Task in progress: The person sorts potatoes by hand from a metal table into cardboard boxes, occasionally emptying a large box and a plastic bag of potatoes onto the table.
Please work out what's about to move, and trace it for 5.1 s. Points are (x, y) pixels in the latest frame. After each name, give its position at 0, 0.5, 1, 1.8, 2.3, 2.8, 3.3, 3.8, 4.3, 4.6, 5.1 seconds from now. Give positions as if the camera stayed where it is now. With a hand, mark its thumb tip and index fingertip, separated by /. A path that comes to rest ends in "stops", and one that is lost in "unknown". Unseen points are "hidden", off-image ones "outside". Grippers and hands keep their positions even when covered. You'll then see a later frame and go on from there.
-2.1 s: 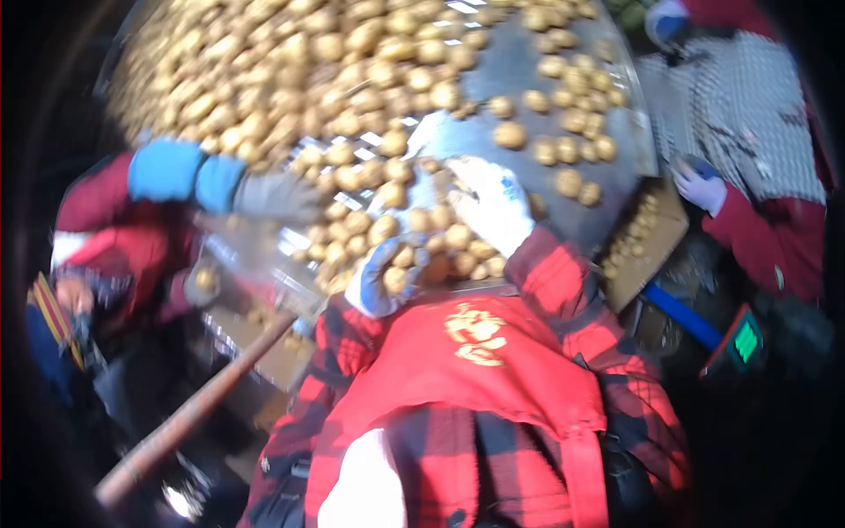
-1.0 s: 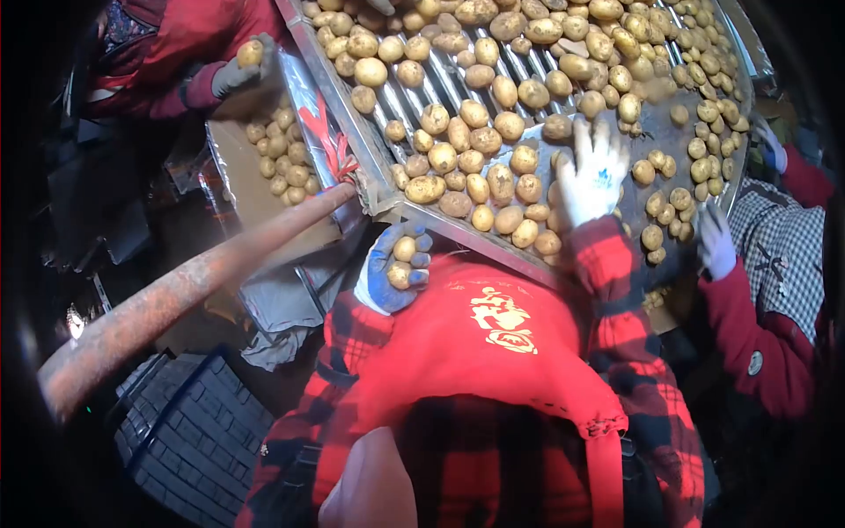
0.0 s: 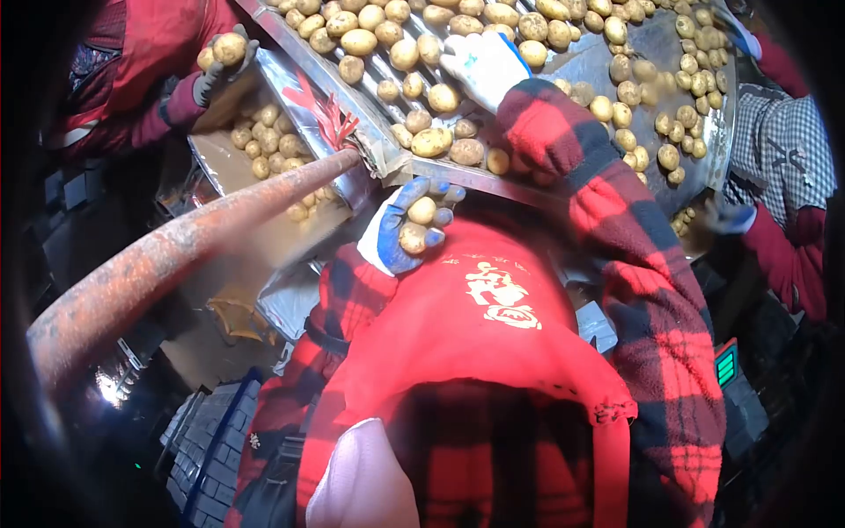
handful of small yellow potatoes: (417, 224) (423, 219) (443, 209) (403, 214) (402, 207) (402, 207) (403, 205) (406, 206) (456, 150) (667, 219) hidden
left hand: (415, 182)/(436, 185) (421, 184)/(463, 173) (413, 181)/(452, 172) (372, 189)/(408, 173) (377, 164)/(421, 160) (377, 168)/(418, 159) (375, 170)/(416, 156) (374, 171)/(412, 155) (430, 104)/(486, 94) (684, 225)/(690, 220) (636, 173)/(632, 162)
right hand: (461, 78)/(447, 63) (479, 155)/(474, 151) (517, 168)/(534, 126) (415, 2)/outside (512, 138)/(509, 96) (491, 133)/(476, 93) (478, 62)/(467, 46) (348, 55)/(341, 45) (548, 124)/(516, 108) (657, 242)/(646, 217) (687, 226)/(701, 219)

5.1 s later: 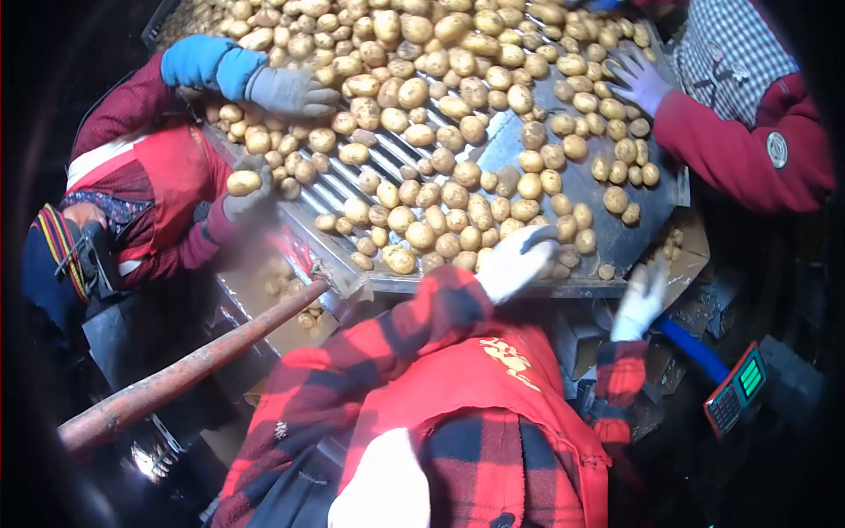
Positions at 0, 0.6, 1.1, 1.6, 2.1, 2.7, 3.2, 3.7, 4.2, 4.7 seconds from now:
left hand: (550, 249)/(553, 235) (386, 234)/(388, 214) (365, 83)/(345, 62) (393, 177)/(377, 149) (370, 230)/(359, 210) (367, 235)/(359, 213) (350, 207)/(344, 187) (347, 221)/(340, 198) (349, 203)/(342, 179) (357, 192)/(349, 171)
right hand: (641, 268)/(659, 253) (390, 8)/outside (384, 105)/(384, 74) (406, 158)/(394, 133) (365, 82)/(347, 65) (361, 95)/(350, 84) (367, 211)/(351, 176) (367, 64)/(370, 44) (330, 61)/(330, 55) (375, 119)/(372, 95)

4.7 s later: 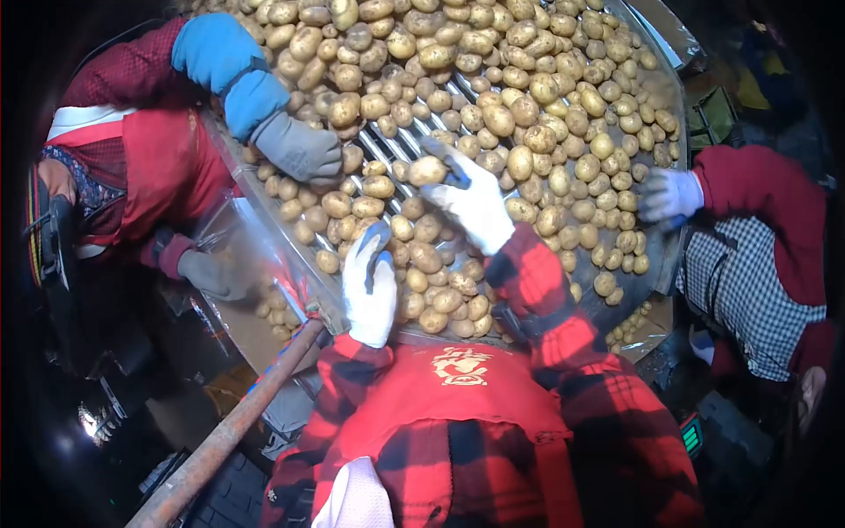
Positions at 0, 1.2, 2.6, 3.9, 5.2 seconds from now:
handful of round yellow potatoes: hidden (402, 304) (401, 300) (375, 353) (364, 369)
left hand: (382, 259)/(377, 232) (418, 295)/(408, 259) (380, 273)/(414, 255) (345, 336)/(379, 305) (337, 353)/(370, 332)
right hand: (428, 196)/(424, 151) (490, 122)/(495, 117) (462, 269)/(453, 244) (417, 211)/(388, 191) (408, 314)/(416, 281)

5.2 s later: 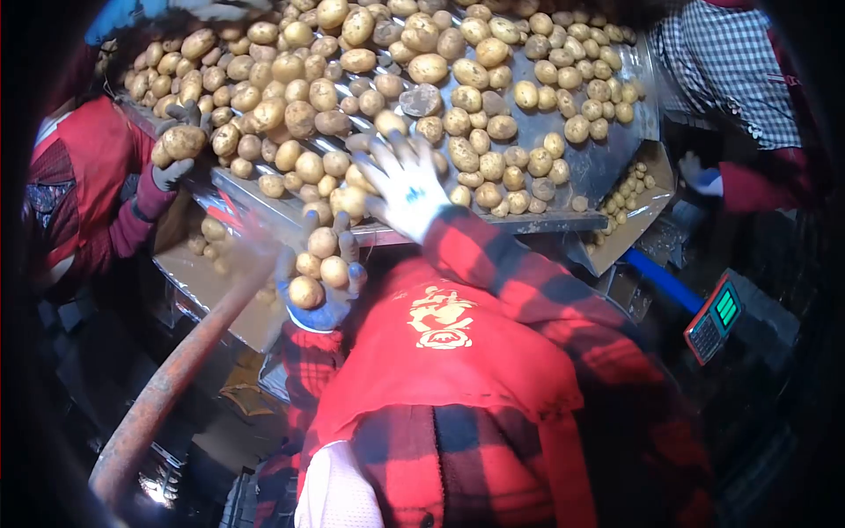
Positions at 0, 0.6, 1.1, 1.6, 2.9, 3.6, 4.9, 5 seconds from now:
handful of round yellow potatoes: (318, 267) (357, 261) (450, 246) hidden hidden hidden hidden hidden
grey cut potato: (420, 100) (420, 100) (420, 100) (420, 100) (420, 100) (420, 100) (395, 210) (391, 205)
left hand: (280, 254)/(311, 214) (321, 238)/(358, 206) (439, 206)/(482, 201) (583, 191)/(580, 174) (412, 219)/(418, 208) (370, 277)/(376, 258) (368, 168)/(399, 176) (364, 161)/(397, 168)
right hand: (365, 201)/(360, 157) (469, 132)/(457, 114) (541, 231)/(525, 210) (655, 230)/(645, 213) (482, 248)/(502, 206) (401, 194)/(383, 176) (447, 71)/(440, 42) (444, 10)/outside

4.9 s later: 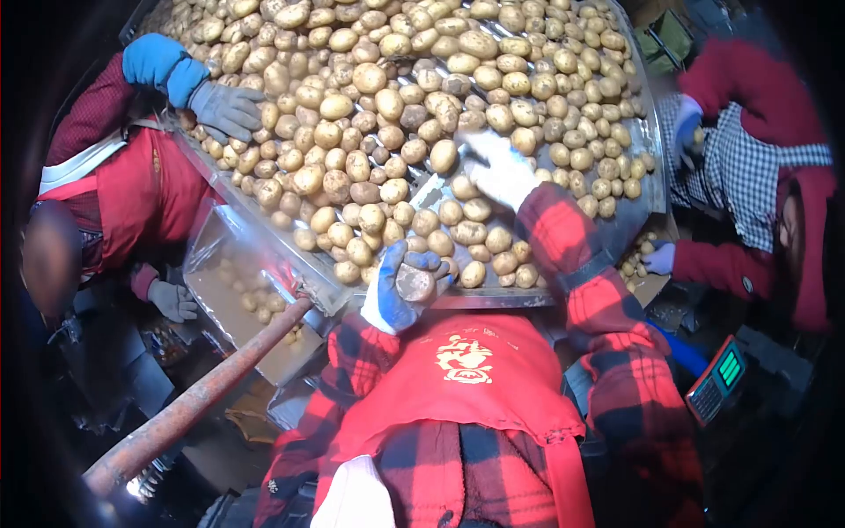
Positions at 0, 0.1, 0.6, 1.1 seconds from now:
grey cut potato: (415, 282) (411, 279) (422, 263) (398, 306)
large oblong potato: (478, 45) (478, 45) (464, 127) (411, 271)
oval yellow potato: (466, 186) (466, 186) (466, 186) (455, 151)
left hand: (394, 245)/(420, 255) (391, 239)/(419, 248) (415, 217)/(438, 197) (386, 288)/(410, 255)
right hand: (469, 157)/(464, 127) (468, 98)/(470, 64) (469, 133)/(461, 110) (440, 174)/(440, 140)

